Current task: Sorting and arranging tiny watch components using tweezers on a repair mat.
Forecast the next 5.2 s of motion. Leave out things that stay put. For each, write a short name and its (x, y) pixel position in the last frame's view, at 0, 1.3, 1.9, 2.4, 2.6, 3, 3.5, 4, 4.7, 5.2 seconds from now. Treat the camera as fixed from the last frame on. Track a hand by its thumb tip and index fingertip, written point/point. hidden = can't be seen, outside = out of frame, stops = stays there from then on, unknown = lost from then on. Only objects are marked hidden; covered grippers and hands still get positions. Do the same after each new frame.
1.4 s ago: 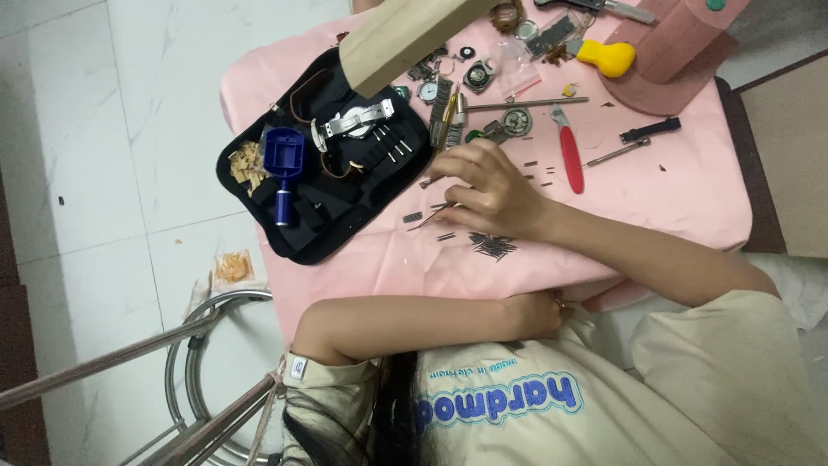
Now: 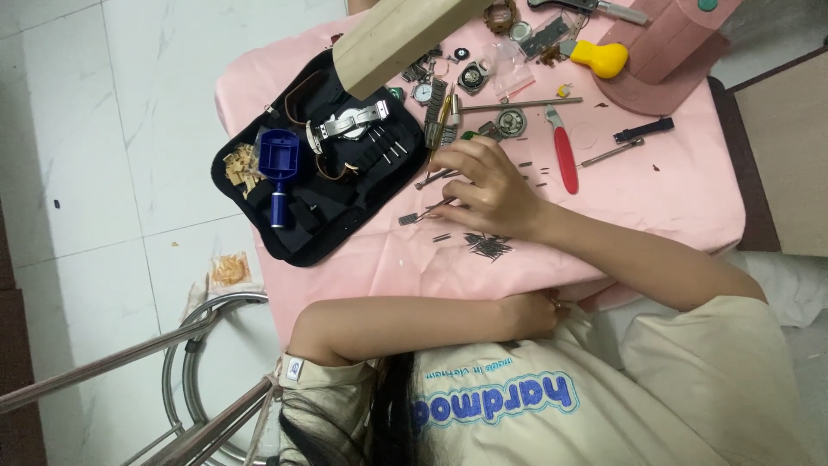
metal tweezers: (441, 205) (460, 199) (486, 189) stops
right hand: (423, 210)/(452, 195) (445, 208)/(471, 186) (474, 201)/(496, 175) (475, 200)/(500, 173) (476, 200)/(501, 173) (475, 201)/(500, 175) (478, 200)/(503, 172) (467, 205)/(493, 178) stops

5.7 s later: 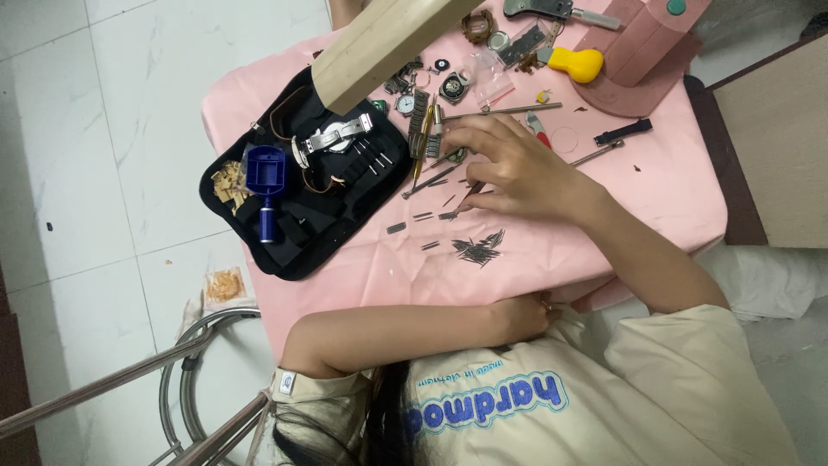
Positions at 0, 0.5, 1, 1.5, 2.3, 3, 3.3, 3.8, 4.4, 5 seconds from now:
metal tweezers: (472, 192) (475, 163) (639, 67) (686, 36) (642, 50) (642, 54) (644, 53) (629, 74) (532, 215) (535, 214)
right hand: (454, 208)/(479, 180) (457, 172)/(483, 151) (599, 58)/(639, 68) (655, 22)/(691, 42) (612, 41)/(648, 51) (610, 45)/(650, 55) (616, 44)/(652, 54) (585, 71)/(626, 79) (512, 221)/(538, 208) (513, 217)/(538, 205)

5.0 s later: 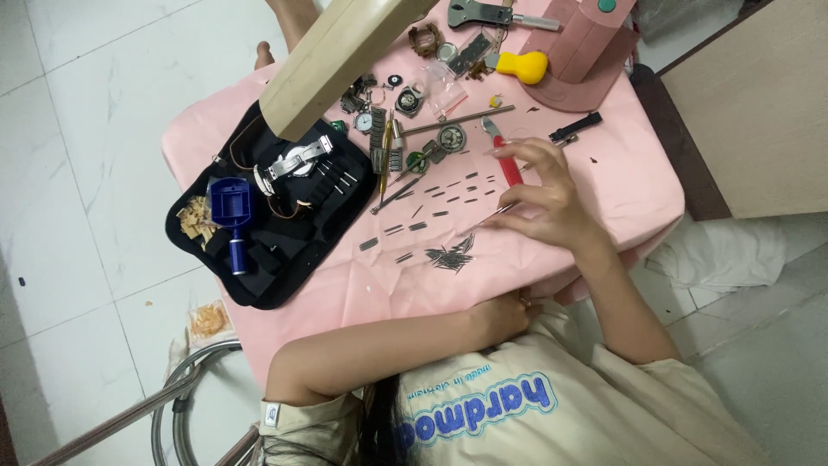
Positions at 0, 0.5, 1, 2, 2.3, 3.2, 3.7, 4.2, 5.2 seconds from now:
metal tweezers: (499, 214) (536, 172) (537, 171) (532, 175) stops
right hand: (479, 219)/(502, 205) (511, 174)/(543, 162) (511, 175)/(543, 163) (507, 177)/(538, 166) (508, 177)/(539, 166) (516, 173)/(545, 163) (513, 173)/(544, 163) stops

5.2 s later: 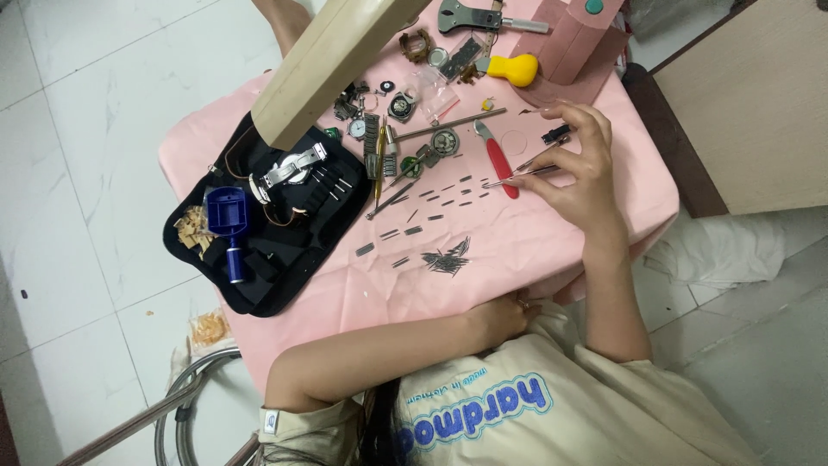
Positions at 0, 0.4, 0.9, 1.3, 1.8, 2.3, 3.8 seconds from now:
metal tweezers: (523, 176) (510, 202) (514, 192) (513, 184) stops
right hand: (502, 177)/(531, 166) (492, 207)/(515, 191) (492, 197)/(515, 184) (495, 188)/(519, 177) (500, 177)/(525, 170) stops

